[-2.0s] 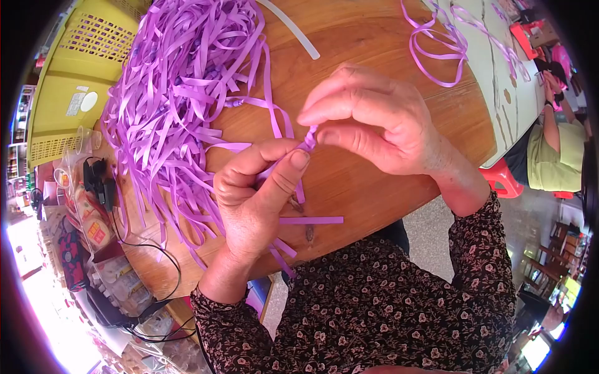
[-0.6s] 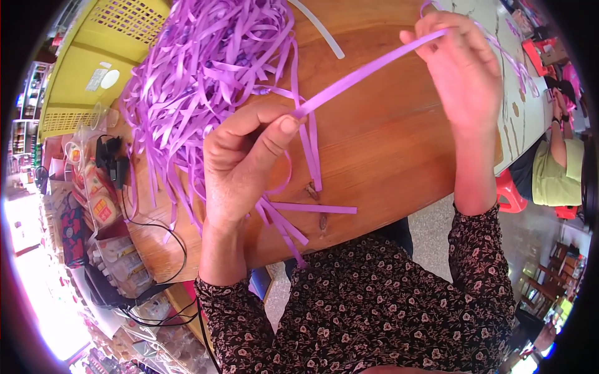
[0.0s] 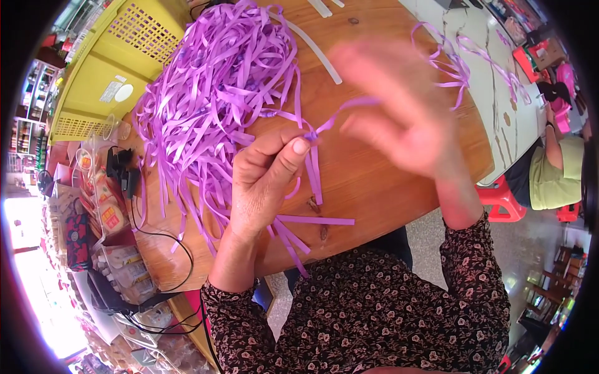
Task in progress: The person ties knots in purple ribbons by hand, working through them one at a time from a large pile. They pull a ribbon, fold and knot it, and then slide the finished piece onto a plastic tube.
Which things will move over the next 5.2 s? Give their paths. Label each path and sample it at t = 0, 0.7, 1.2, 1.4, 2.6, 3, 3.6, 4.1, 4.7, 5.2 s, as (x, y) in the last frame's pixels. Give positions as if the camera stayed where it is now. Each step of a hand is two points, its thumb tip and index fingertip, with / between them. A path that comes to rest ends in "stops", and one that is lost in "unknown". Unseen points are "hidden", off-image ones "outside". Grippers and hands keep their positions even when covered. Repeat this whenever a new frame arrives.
purple ribbon with clasp: (323, 126) (570, 115) (567, 140) (565, 143) (159, 192) (196, 173) (215, 172) (235, 170) (247, 175) (263, 183)
left hand: (302, 144)/(312, 139) (224, 143)/(229, 130) (141, 122)/(156, 127) (151, 115)/(162, 100) (254, 166)/(248, 144) (265, 163)/(260, 144) (264, 164)/(259, 148) (275, 170)/(269, 160) (280, 179)/(272, 172) (288, 186)/(279, 182)
right hand: (357, 120)/(344, 64) (488, 84)/(479, 76) (535, 136)/(530, 131) (541, 143)/(537, 136) (282, 150)/(265, 139) (288, 151)/(271, 135) (288, 160)/(271, 149) (294, 161)/(279, 154) (297, 167)/(283, 160) (295, 185)/(286, 174)

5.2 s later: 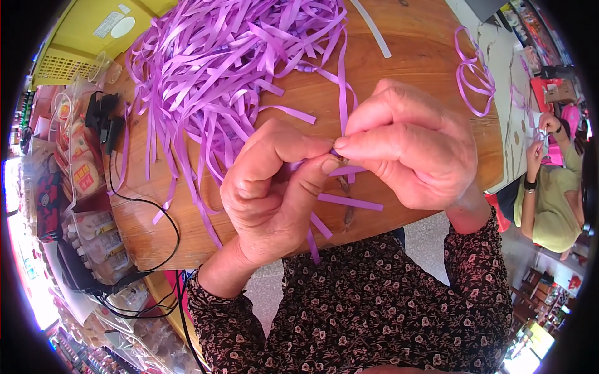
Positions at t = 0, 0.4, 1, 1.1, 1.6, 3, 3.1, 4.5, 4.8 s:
purple ribbon with clasp: (335, 152) (332, 116) (397, 81) (444, 61) (522, 57) (502, 90) stops
purple ribbon with bead: (325, 74) (325, 74) (325, 74) (325, 74) (325, 74) (319, 62) (318, 64) (391, 142) (391, 142)
left hand: (332, 159)/(327, 153) (307, 132)/(311, 129) (286, 122)/(287, 96) (298, 126)/(302, 101) (300, 129)/(310, 121) (285, 122)/(289, 110) (291, 122)/(296, 111) (173, 108)/(181, 90) (214, 87)/(238, 84)
right hand: (347, 160)/(346, 144) (337, 144)/(329, 107) (438, 93)/(438, 81) (484, 79)/(482, 68) (537, 72)/(543, 64) (314, 75)/(322, 68) (315, 73)/(325, 69) (365, 45)/(361, 35) (413, 35)/(400, 30)

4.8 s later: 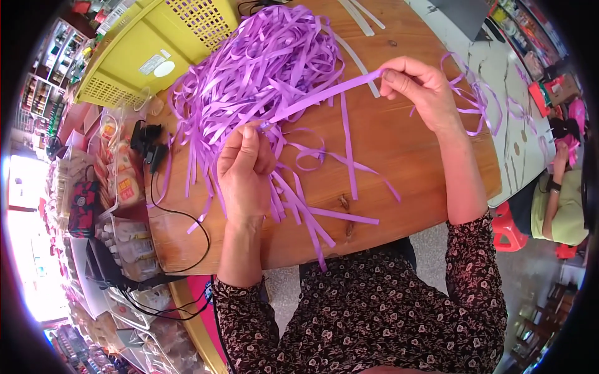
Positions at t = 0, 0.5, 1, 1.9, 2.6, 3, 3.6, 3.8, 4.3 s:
purple ribbon with clasp: (323, 95) (347, 104) (363, 125) (351, 138) (348, 139) (344, 148) (352, 130) (353, 131) (361, 135)
left hand: (246, 127)/(262, 125) (271, 132)/(256, 110) (356, 138)/(358, 131) (341, 133)/(348, 137) (339, 139)/(343, 141) (338, 145)/(339, 148) (338, 143)/(341, 132) (349, 142)/(353, 134) (359, 141)/(359, 137)
right hand: (387, 77)/(377, 74) (402, 92)/(396, 88) (382, 123)/(379, 110) (368, 145)/(365, 137) (368, 155)/(361, 140) (364, 158)/(370, 156) (369, 145)/(353, 128) (367, 150)/(356, 132) (369, 145)/(363, 125)

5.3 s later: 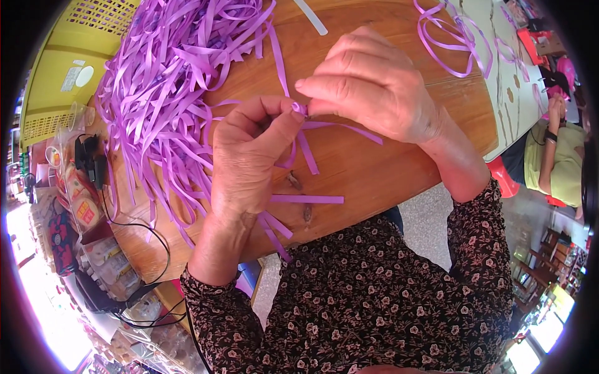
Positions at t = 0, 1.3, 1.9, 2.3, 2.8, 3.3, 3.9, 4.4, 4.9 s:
purple ribbon with clasp: (299, 109) (293, 99) (304, 100) (303, 102) (296, 107) (290, 112) (280, 114) stops
left hand: (295, 111)/(296, 109) (289, 112)/(288, 103) (299, 119)/(297, 103) (296, 121)/(292, 107) (277, 117)/(278, 115) (267, 116)/(272, 113) (248, 123)/(255, 111) (239, 117)/(248, 110) (265, 120)/(273, 114)
right hand: (320, 109)/(306, 88) (316, 100)/(305, 88) (326, 97)/(327, 94) (319, 100)/(312, 86) (311, 117)/(309, 102) (303, 121)/(308, 109) (304, 118)/(306, 105) (301, 121)/(305, 106) (303, 131)/(309, 115)

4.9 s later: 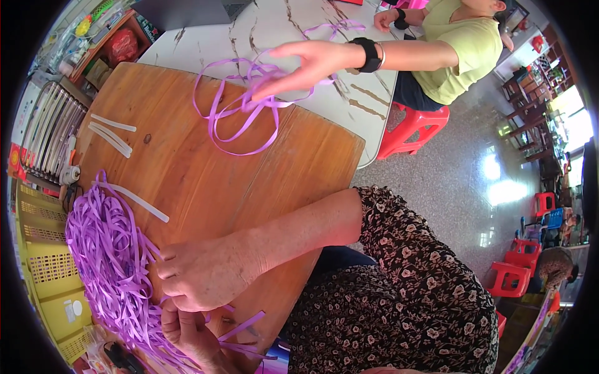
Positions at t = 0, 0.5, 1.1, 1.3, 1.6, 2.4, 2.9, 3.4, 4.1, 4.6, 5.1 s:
purple ribbon with clasp: (180, 309) (177, 305) (180, 295) (193, 292) (188, 296) (193, 289) (177, 283) (169, 282) stops
purple ribbon loop with clasp: (257, 101) (257, 101) (257, 101) (257, 101) (257, 101) (257, 101) (239, 139) (193, 260) (182, 283) (188, 282) (194, 300)
left hand: (180, 306)/(182, 298) (181, 302)/(184, 301) (178, 306)/(177, 303) (188, 306)/(185, 302) (186, 304)/(183, 299) (197, 302)/(190, 297) (194, 297)/(176, 286) (210, 266)/(186, 259) (194, 281)/(184, 273) (203, 279)/(193, 274) (191, 298)/(190, 292)
right hand: (196, 305)/(192, 294) (193, 301)/(189, 289) (188, 286)/(187, 277) (186, 286)/(168, 281) (199, 308)/(167, 302) (192, 279)/(184, 276) (246, 131)/(235, 129) (213, 236)/(195, 238) (208, 271)/(179, 263) (206, 275)/(185, 268) (212, 279)/(190, 274)

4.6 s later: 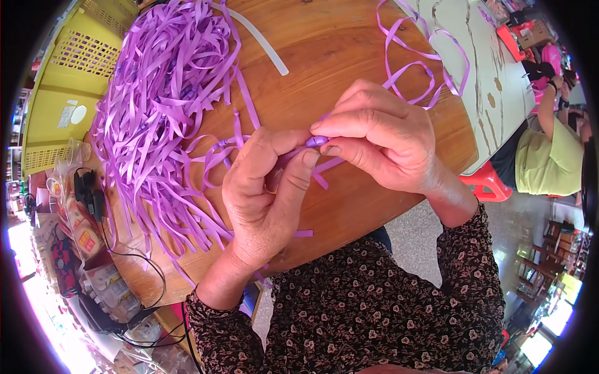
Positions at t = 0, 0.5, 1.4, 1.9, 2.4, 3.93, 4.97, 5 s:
purple ribbon loop with clasp: (317, 142) (321, 169) (305, 151) (307, 155) (306, 156) (306, 164) (310, 186) (311, 185)
left hand: (311, 155)/(307, 140) (288, 165)/(293, 156) (299, 169)/(302, 154) (302, 170)/(305, 158) (296, 166)/(299, 152) (303, 171)/(301, 153) (309, 191)/(300, 172) (308, 192)/(299, 172)
right hand: (326, 152)/(319, 125) (342, 161)/(333, 135) (331, 152)/(311, 148) (332, 156)/(310, 157) (331, 160)/(317, 142) (321, 166)/(314, 150) (316, 189)/(319, 168) (316, 189)/(318, 168)

